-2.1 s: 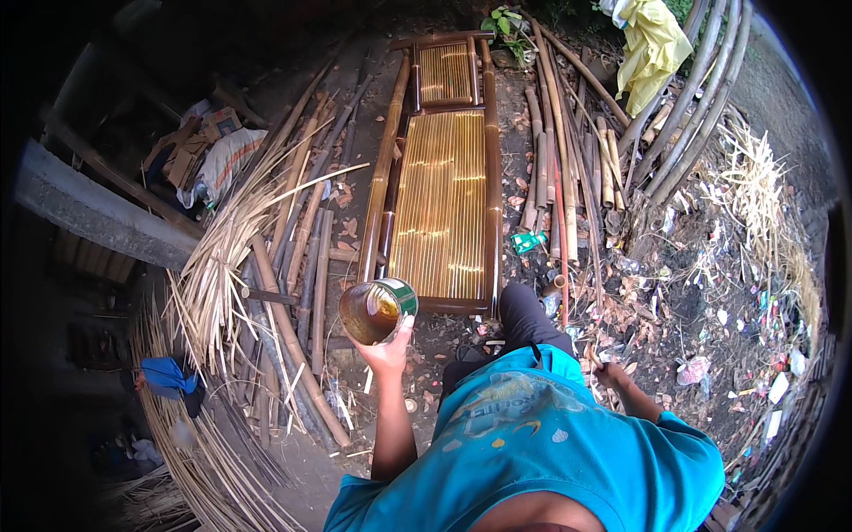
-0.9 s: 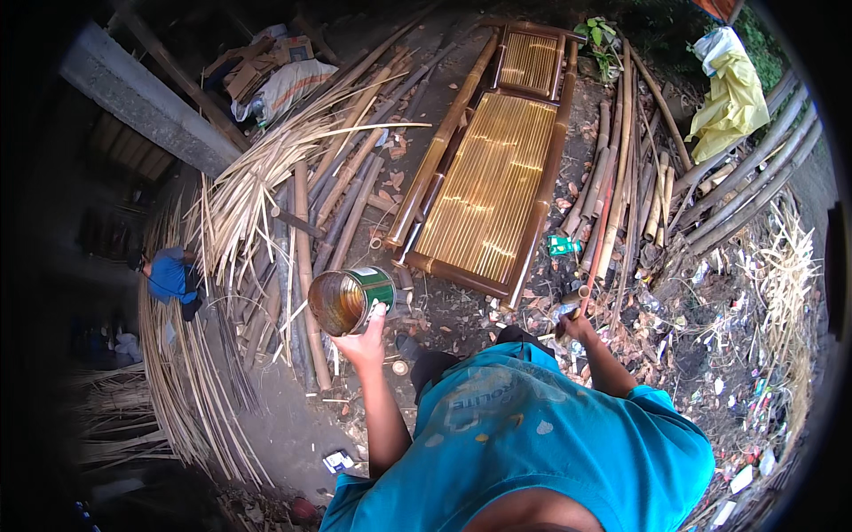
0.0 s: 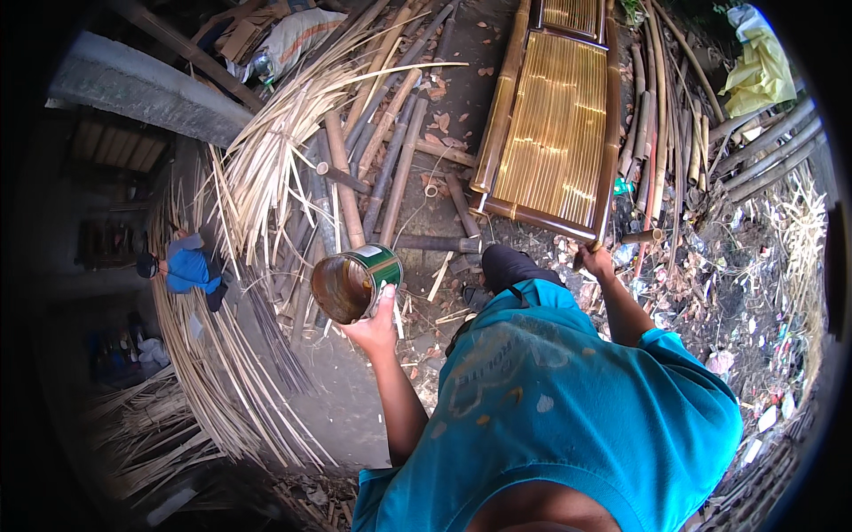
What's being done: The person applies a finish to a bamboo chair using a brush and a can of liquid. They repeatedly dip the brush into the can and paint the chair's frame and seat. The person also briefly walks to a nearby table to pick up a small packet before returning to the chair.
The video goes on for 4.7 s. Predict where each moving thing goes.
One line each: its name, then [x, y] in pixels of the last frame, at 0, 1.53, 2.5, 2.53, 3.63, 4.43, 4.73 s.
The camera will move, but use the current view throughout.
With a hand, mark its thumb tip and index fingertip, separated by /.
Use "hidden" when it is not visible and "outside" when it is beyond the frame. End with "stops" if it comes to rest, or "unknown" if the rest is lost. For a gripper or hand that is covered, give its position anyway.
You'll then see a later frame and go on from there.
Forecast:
green varnish can: [355, 282] [335, 25] outside outside outside outside outside
wooden-handled paintbrush: [584, 255] [501, 146] outside outside outside outside outside
left hand: [384, 286]/[343, 278] [346, 35]/[330, 19] outside outside outside outside outside
right hand: [581, 246]/[582, 252] [497, 140]/[500, 144] outside outside outside outside outside

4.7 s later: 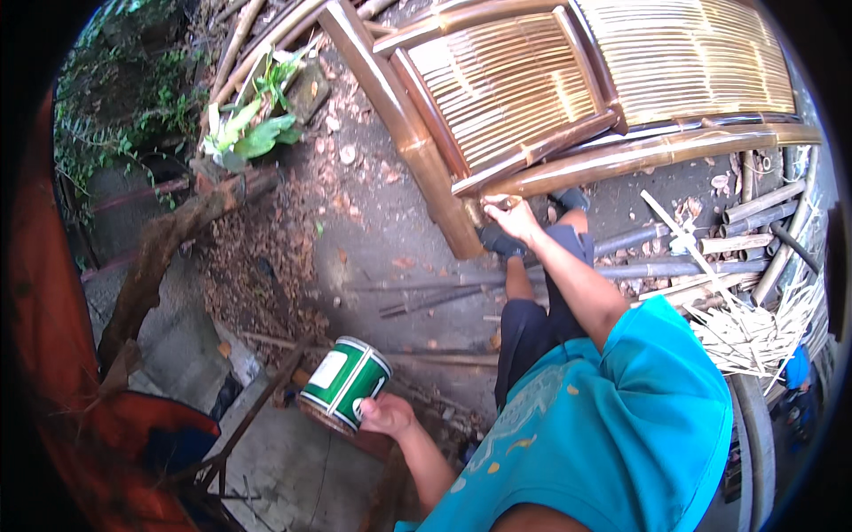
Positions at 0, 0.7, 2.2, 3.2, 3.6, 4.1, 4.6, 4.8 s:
green varnish can: [345, 384] [345, 382] [223, 321] [159, 229] [190, 275] [206, 318] [196, 304] [187, 291]
wooden-handled paintbrush: [490, 206] [490, 191] [392, 178] [333, 316] [312, 315] [311, 314] [307, 325] [305, 310]
left hand: [366, 403]/[328, 386] [365, 395]/[335, 382] [234, 327]/[221, 317] [171, 243]/[153, 218] [198, 288]/[188, 265] [213, 327]/[202, 311] [203, 314]/[192, 296] [195, 303]/[183, 284]
right hand: [487, 204]/[485, 195] [496, 185]/[497, 177] [384, 174]/[399, 166] [336, 307]/[338, 310] [314, 316]/[318, 314] [312, 318]/[319, 318] [310, 325]/[312, 324] [307, 313]/[309, 312]

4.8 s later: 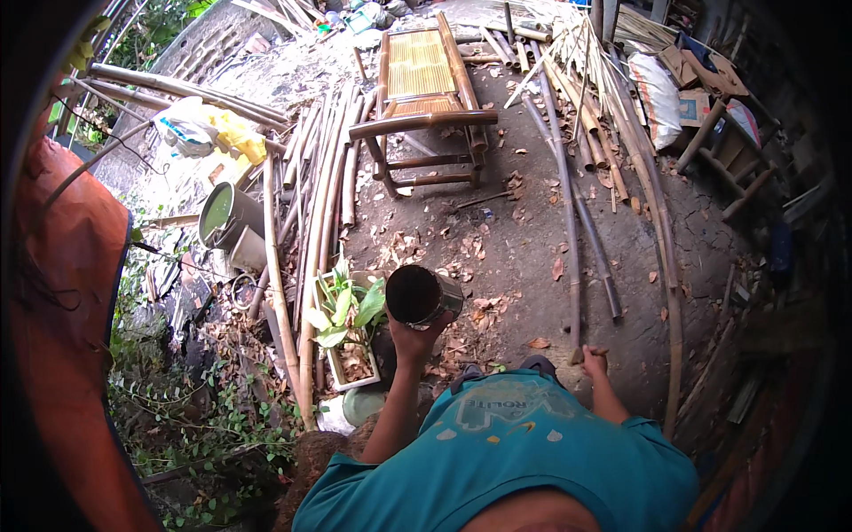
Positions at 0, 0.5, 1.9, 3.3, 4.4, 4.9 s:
green varnish can: [423, 297] [369, 294] [308, 222] [284, 161] [298, 154] [300, 155]
wooden-handled paintbrush: [583, 355] [567, 347] [543, 267] [355, 110] [305, 107] [291, 137]
left hand: [451, 316]/[410, 286] [395, 312]/[362, 288] [332, 216]/[288, 222] [300, 153]/[279, 166] [306, 156]/[291, 153] [306, 162]/[293, 151]
right hand: [586, 347]/[588, 351] [567, 338]/[573, 342] [538, 259]/[544, 260] [350, 108]/[357, 109] [302, 108]/[305, 110] [290, 137]/[292, 137]

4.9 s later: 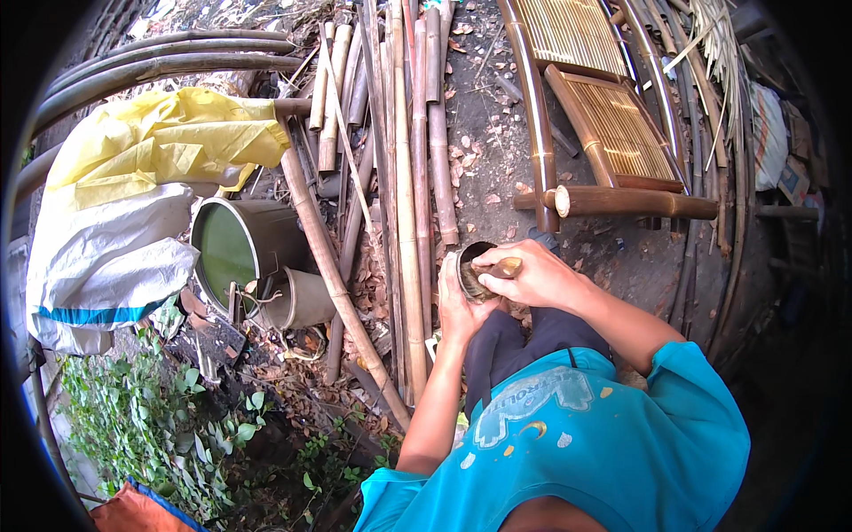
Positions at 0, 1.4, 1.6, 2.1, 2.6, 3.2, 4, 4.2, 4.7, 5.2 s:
green varnish can: [477, 271] [421, 277] [422, 279] [425, 289] [413, 301] [410, 309] [411, 299] [410, 281] [409, 182] [418, 137]
wooden-handled paintbrush: [490, 271] [561, 254] [572, 252] [553, 207] [573, 195] [564, 171] [549, 191] [553, 146] [536, 118] [543, 149]
left hand: [501, 296]/[453, 256] [455, 284]/[397, 271] [455, 287]/[397, 272] [457, 298]/[404, 281] [445, 308]/[392, 293] [443, 318]/[390, 304] [441, 309]/[390, 294] [442, 292]/[392, 274] [440, 191]/[412, 186] [447, 139]/[422, 146]
right hand: [491, 277]/[486, 264] [577, 248]/[568, 241] [577, 248]/[575, 240] [549, 219]/[552, 210] [569, 196]/[574, 193] [559, 168]/[566, 166] [547, 187]/[548, 178] [552, 155]/[549, 146] [536, 119]/[531, 118] [544, 144]/[540, 144]

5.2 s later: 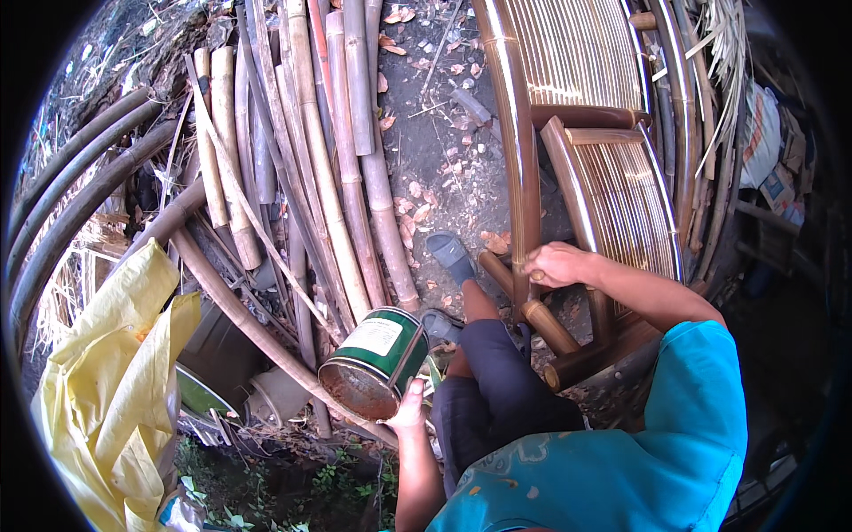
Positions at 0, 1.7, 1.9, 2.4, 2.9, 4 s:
green varnish can: [374, 363] [366, 428] [369, 436] [366, 431] [366, 432] [379, 470]
wooden-handled paintbrush: [531, 269] [565, 282] [506, 249] [514, 263] [523, 280] hidden
left hand: [418, 382]/[380, 362] [398, 440]/[381, 430] [396, 449]/[388, 442] [392, 446]/[367, 433] [396, 447]/[370, 432] [408, 481]/[381, 462]
right hand: [534, 263]/[527, 257] [568, 292]/[574, 285] [506, 268]/[505, 263] [516, 183]/[515, 178] [514, 291]/[512, 277] [524, 348]/[529, 342]

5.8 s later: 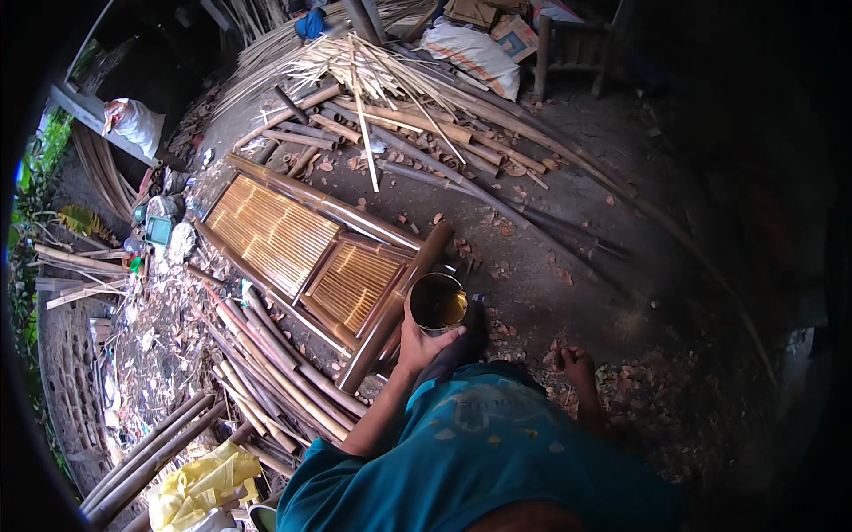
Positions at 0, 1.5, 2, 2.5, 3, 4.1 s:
green varnish can: [438, 305] [428, 135] [455, 124] [432, 124] [353, 144] [294, 196]
wooden-handled paintbrush: [559, 356] [420, 131] [448, 104] [419, 102] [334, 91] [281, 179]
left hand: [463, 334]/[424, 288] [456, 134]/[404, 136] [480, 123]/[431, 128] [453, 119]/[406, 131] [375, 134]/[336, 157] [296, 176]/[298, 201]
right hand: [565, 348]/[567, 351] [462, 128]/[431, 101] [489, 113]/[463, 96] [451, 104]/[432, 100] [338, 84]/[337, 85] [280, 177]/[280, 179]

